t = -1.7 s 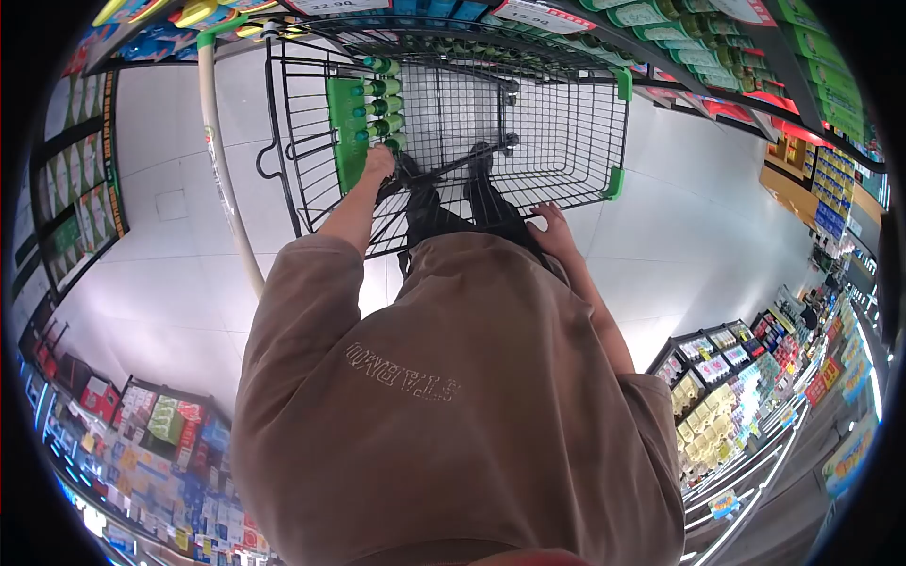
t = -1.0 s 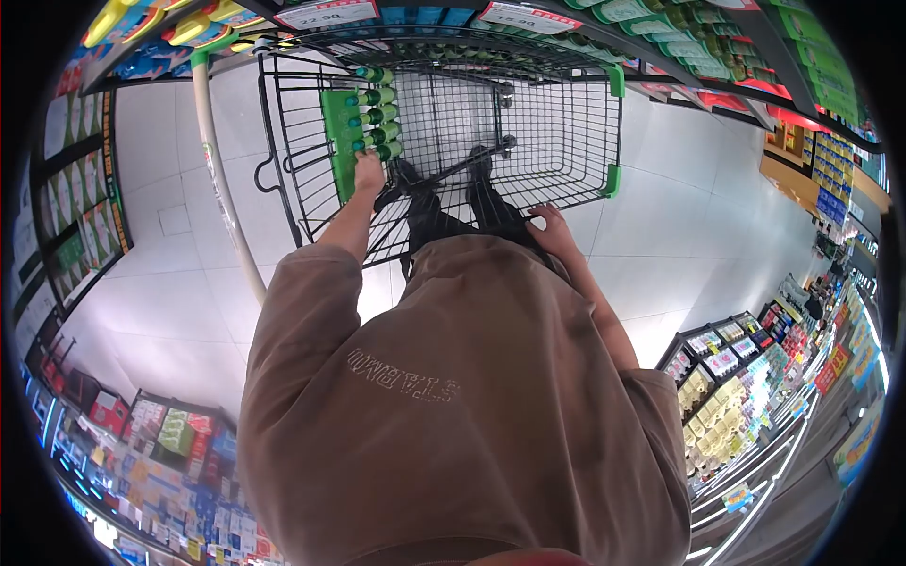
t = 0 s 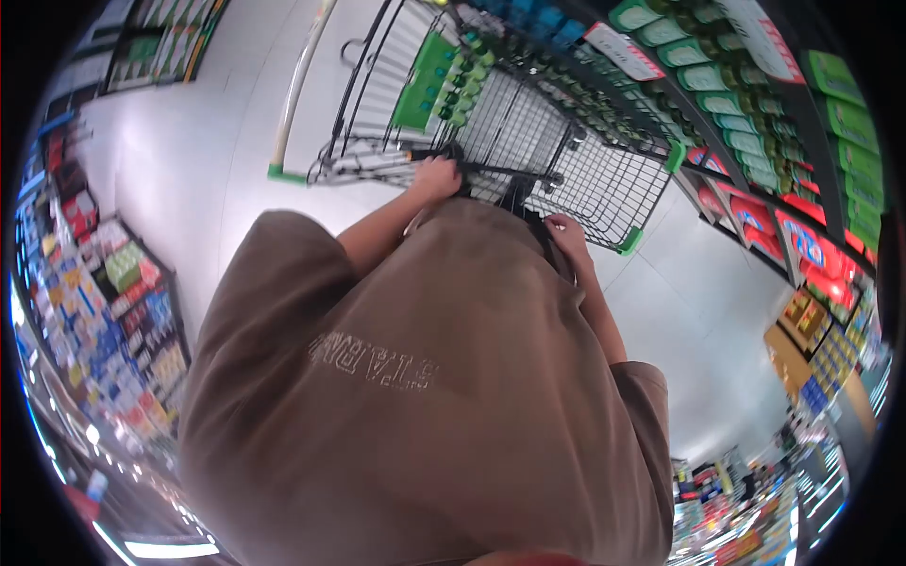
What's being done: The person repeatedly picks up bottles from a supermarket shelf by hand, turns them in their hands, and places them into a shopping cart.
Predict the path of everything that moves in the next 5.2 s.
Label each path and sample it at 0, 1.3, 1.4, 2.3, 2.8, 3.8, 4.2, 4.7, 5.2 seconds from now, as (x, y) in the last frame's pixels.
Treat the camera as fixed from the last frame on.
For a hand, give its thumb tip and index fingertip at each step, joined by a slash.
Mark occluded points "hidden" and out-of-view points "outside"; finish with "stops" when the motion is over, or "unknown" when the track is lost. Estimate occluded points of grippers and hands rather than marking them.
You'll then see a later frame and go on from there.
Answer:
green bottle with light green label: hidden hidden hidden hidden (626, 153) (598, 187) (565, 224) (461, 155) (443, 134)
right hand: (547, 220)/(548, 218) (575, 210)/(570, 209) (576, 212)/(571, 210) (646, 186)/(625, 168) (611, 296)/(629, 231) (650, 235)/(587, 231) (608, 238)/(586, 237) (533, 199)/(537, 187) (532, 219)/(536, 213)

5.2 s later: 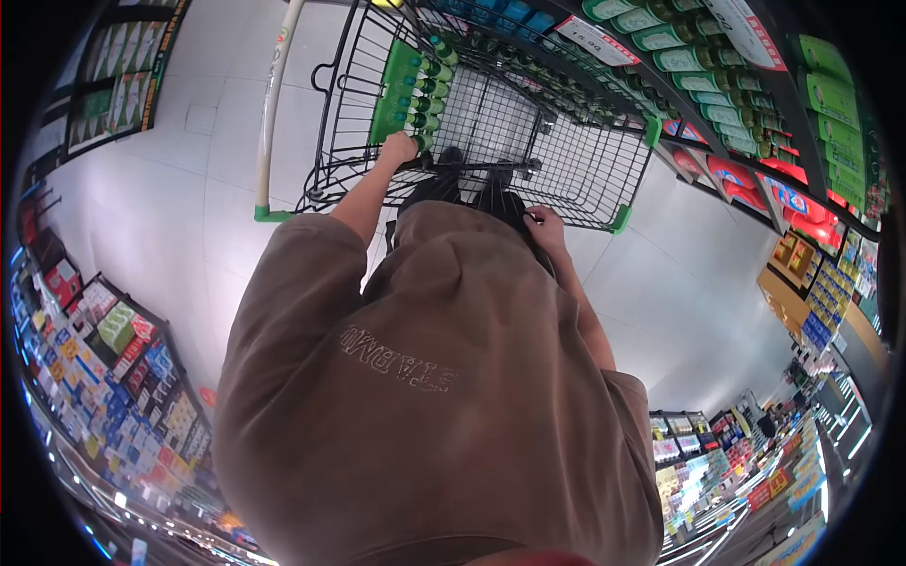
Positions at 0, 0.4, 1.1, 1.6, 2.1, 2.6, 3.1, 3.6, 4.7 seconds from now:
left hand: (414, 138)/(401, 142) (415, 140)/(404, 143) (417, 136)/(405, 139) (412, 141)/(395, 133) (423, 177)/(416, 174) (446, 176)/(442, 175) (463, 198)/(457, 194) (467, 202)/(458, 198) (704, 146)/(705, 128)
right hand: (525, 216)/(528, 209) (525, 218)/(526, 213) (523, 222)/(526, 216) (522, 221)/(524, 216) (522, 220)/(524, 214) (547, 212)/(547, 207) (570, 221)/(571, 217) (577, 215)/(576, 210) (579, 208)/(579, 205)

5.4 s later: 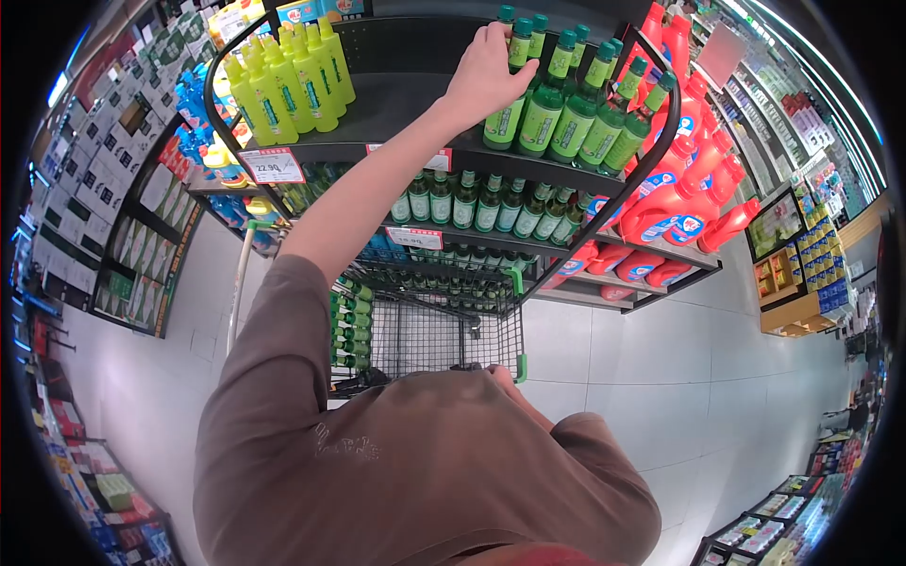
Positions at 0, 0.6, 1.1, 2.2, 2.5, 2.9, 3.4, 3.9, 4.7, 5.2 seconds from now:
green bottle with light green label: (507, 108) (496, 98) (395, 161) (368, 307) (365, 314) (376, 314) (383, 334) (412, 358) (367, 295) (367, 288)
left hand: (533, 65)/(507, 36) (511, 59)/(487, 54) (344, 100)/(349, 84) (324, 243)/(340, 239) (318, 253)/(338, 243) (324, 260)/(345, 246) (324, 284)/(327, 298) (370, 351)/(366, 361) (368, 292)/(361, 294) (367, 285)/(359, 289)
right hand: (479, 373)/(482, 373) (479, 370)/(483, 371) (462, 331)/(462, 337) (370, 367)/(392, 340) (373, 367)/(390, 344) (401, 326)/(373, 350) (410, 322)/(402, 362) (437, 337)/(425, 361) (454, 395)/(458, 384) (452, 391)/(460, 382)

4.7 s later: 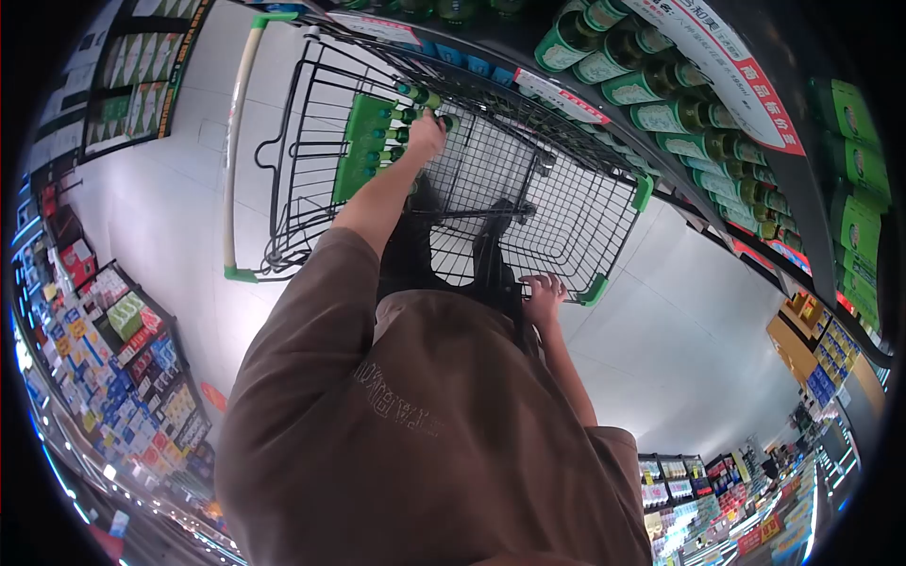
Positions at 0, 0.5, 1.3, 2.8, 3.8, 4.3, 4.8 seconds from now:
green bottle with light green label: (439, 125) (438, 111) (438, 102) stops
green bottle with light green label: hidden hidden hidden hidden (650, 163) (440, 230) (376, 221)
left hand: (441, 120)/(429, 117) (440, 103)/(427, 104) (431, 90)/(414, 83) unknown
right hand: (515, 293)/(523, 280) (514, 288)/(525, 276) (526, 290)/(526, 283) (538, 301)/(545, 283) (615, 399)/(599, 317) (454, 459)/(408, 420) (321, 410)/(342, 370)

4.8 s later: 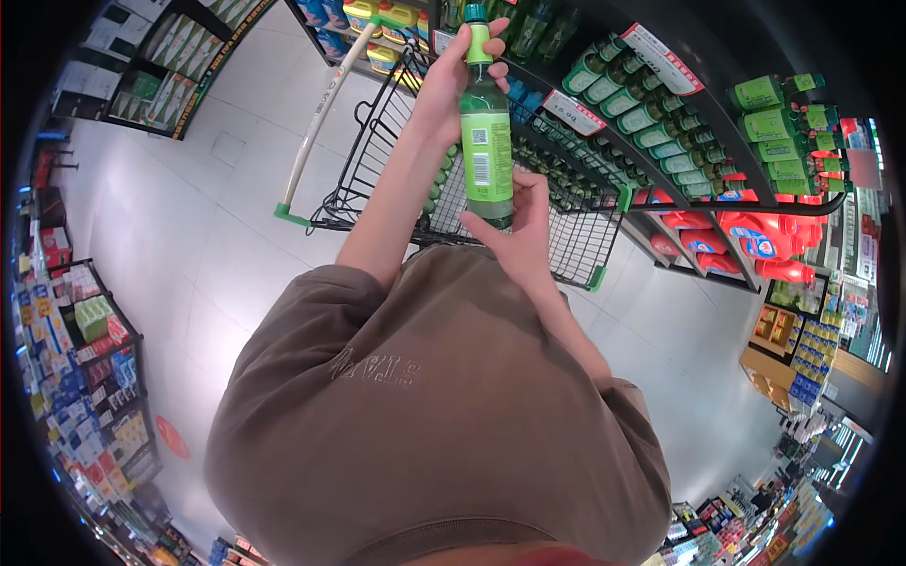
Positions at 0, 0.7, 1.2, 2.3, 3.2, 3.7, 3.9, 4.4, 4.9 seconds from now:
green bottle with light green label: (486, 139) (525, 145) (516, 219) (466, 144) (462, 141) stops
left hand: (463, 29)/(505, 26) (470, 52)/(481, 56) (501, 191)/(485, 189) (472, 143)/(464, 136) (466, 137)/(448, 127) (459, 135)/(443, 126) (454, 136)/(439, 128) (452, 134)/(438, 128) (460, 142)/(434, 130)
right hand: (466, 215)/(499, 172) (564, 182)/(549, 168) (544, 213)/(521, 225) (547, 267)/(547, 267) stops

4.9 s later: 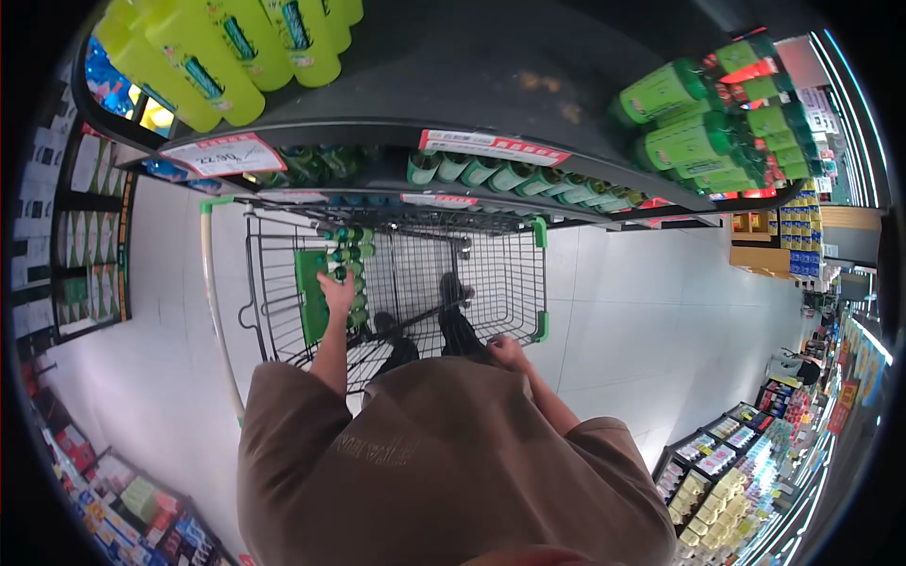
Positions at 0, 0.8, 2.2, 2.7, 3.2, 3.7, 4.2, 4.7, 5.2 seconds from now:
green bottle with light green label: (665, 92) (665, 92) (411, 265) (405, 300) (405, 311) (422, 361) (367, 301) (365, 275) (361, 262)
left hand: (349, 271)/(321, 269) (715, 132)/(732, 87) (340, 309)/(392, 243) (340, 312)/(373, 275) (304, 308)/(337, 290) (393, 378)/(380, 374) (371, 296)/(359, 290) (370, 275)/(356, 272) (366, 264)/(351, 262)
right hand: (487, 344)/(489, 342) (485, 337)/(485, 333) (497, 382)/(449, 324) (439, 397)/(405, 373) (454, 395)/(429, 362) (453, 327)/(435, 334) (493, 350)/(495, 343) stops

